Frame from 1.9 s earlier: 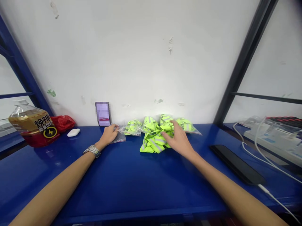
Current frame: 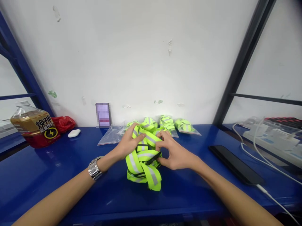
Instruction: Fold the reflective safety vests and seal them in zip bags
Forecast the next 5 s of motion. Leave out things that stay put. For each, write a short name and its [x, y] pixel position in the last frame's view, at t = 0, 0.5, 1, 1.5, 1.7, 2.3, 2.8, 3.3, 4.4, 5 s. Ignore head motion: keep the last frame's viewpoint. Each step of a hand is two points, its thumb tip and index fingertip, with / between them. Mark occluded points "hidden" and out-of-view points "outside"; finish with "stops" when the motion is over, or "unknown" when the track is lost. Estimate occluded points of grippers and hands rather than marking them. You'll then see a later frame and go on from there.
neon yellow reflective safety vest: [143, 156] [151, 112] [149, 121] [141, 126] [142, 131] [142, 130] [142, 130] [142, 130] [142, 131] [144, 130]
left hand: [147, 133]/[144, 127] [148, 94]/[143, 90] [125, 104]/[122, 101] [159, 143]/[157, 126] [154, 158]/[153, 143] [150, 155]/[152, 142] [146, 152]/[151, 142] [146, 151]/[151, 143] [146, 155]/[148, 135] [140, 152]/[139, 139]
right hand: [158, 157]/[157, 153] [165, 136]/[162, 138] [179, 127]/[180, 132] [156, 147]/[156, 145] [158, 152]/[157, 148] [158, 153]/[157, 151] [158, 153]/[154, 147] [159, 153]/[158, 152] [159, 153]/[155, 132] [164, 144]/[160, 129]

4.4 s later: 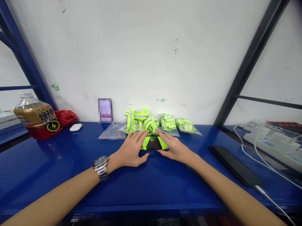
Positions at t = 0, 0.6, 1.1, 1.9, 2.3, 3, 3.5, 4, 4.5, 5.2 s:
left hand: [147, 152]/[150, 132] [141, 148]/[141, 135] [145, 149]/[144, 135] [145, 151]/[146, 136] [145, 151]/[147, 137] [150, 155]/[152, 142] [160, 161]/[161, 159] [156, 138]/[159, 135] [146, 118]/[147, 120] [154, 132]/[152, 128]
right hand: [160, 150]/[157, 129] [166, 142]/[162, 127] [161, 147]/[160, 126] [163, 148]/[159, 126] [163, 150]/[158, 128] [159, 155]/[154, 129] [157, 145]/[157, 126] [159, 148]/[158, 128] [149, 155]/[141, 145] [167, 127]/[164, 124]

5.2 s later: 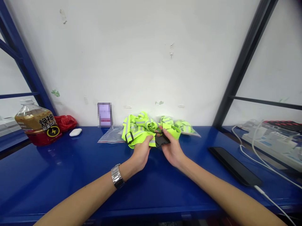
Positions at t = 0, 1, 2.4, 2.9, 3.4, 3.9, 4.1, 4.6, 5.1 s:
neon yellow reflective safety vest: [146, 130] [147, 130] [146, 135] [147, 139] [148, 139] [147, 141] [146, 140] [144, 138] [143, 140]
left hand: [152, 135]/[150, 132] [148, 141]/[150, 139] [156, 154]/[157, 155] [151, 156]/[149, 159] [149, 156]/[148, 154] [146, 170]/[149, 149] [144, 168]/[149, 152] [144, 156]/[141, 159] [141, 154]/[142, 148]
right hand: [164, 130]/[162, 127] [164, 140]/[163, 138] unknown

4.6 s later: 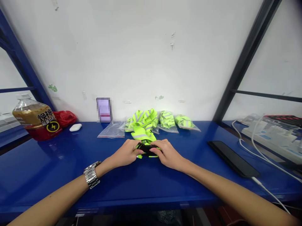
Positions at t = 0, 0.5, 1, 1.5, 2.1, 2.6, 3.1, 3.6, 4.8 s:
neon yellow reflective safety vest: [143, 132] [143, 134] [142, 132] [141, 132] [145, 139] [147, 138] [147, 138] [146, 138] [145, 143]
left hand: [144, 150]/[141, 152] [141, 148]/[142, 142] [145, 158]/[145, 148] [144, 158]/[144, 151] [142, 150]/[143, 146] [141, 145]/[142, 137] [142, 143]/[143, 140] [142, 155]/[143, 145] [139, 143]/[140, 139]
right hand: [151, 149]/[149, 149] [146, 144]/[154, 151] [145, 143]/[151, 143] [149, 158]/[150, 150] [148, 145]/[159, 151] [151, 137]/[151, 136] [148, 147]/[150, 144] [150, 155]/[152, 137] [149, 142]/[148, 137]

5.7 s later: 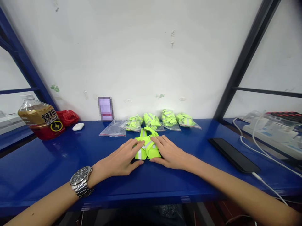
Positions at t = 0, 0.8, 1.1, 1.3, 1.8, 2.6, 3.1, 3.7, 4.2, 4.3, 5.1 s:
neon yellow reflective safety vest: [147, 145] [144, 146] [145, 143] [146, 143] [144, 145] [145, 142] [147, 141] [152, 132] [153, 134] [153, 135] [161, 124]
left hand: [142, 161]/[147, 143] [141, 143]/[137, 149] [140, 135]/[136, 143] [139, 136]/[143, 132] [138, 141]/[145, 137] [142, 152]/[143, 132] [140, 151]/[145, 133] [149, 136]/[147, 112] unknown
right hand: [151, 161]/[148, 139] [148, 140]/[151, 143] [145, 129]/[155, 139] [148, 129]/[153, 137] [143, 149]/[144, 137] [146, 153]/[145, 133] [152, 153]/[147, 132] [149, 138]/[155, 122] [151, 132]/[152, 122] [150, 132]/[153, 122] [155, 128]/[165, 117]

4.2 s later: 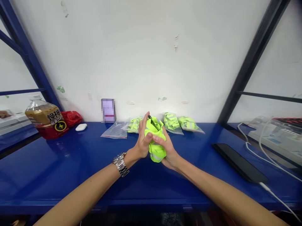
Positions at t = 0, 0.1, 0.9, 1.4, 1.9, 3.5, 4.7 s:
neon yellow reflective safety vest: [156, 138] [156, 139] [164, 128] [155, 135] [153, 131] [158, 135] [160, 137]
empty clear zip bag: [115, 131] [115, 131] [115, 131] [115, 131] [115, 131] [111, 141] [119, 148]
right hand: [154, 136]/[155, 125] [153, 136]/[155, 126] [158, 132]/[167, 120] [153, 145]/[157, 128] [156, 135]/[159, 119] [158, 136]/[157, 134] [160, 137]/[157, 133]

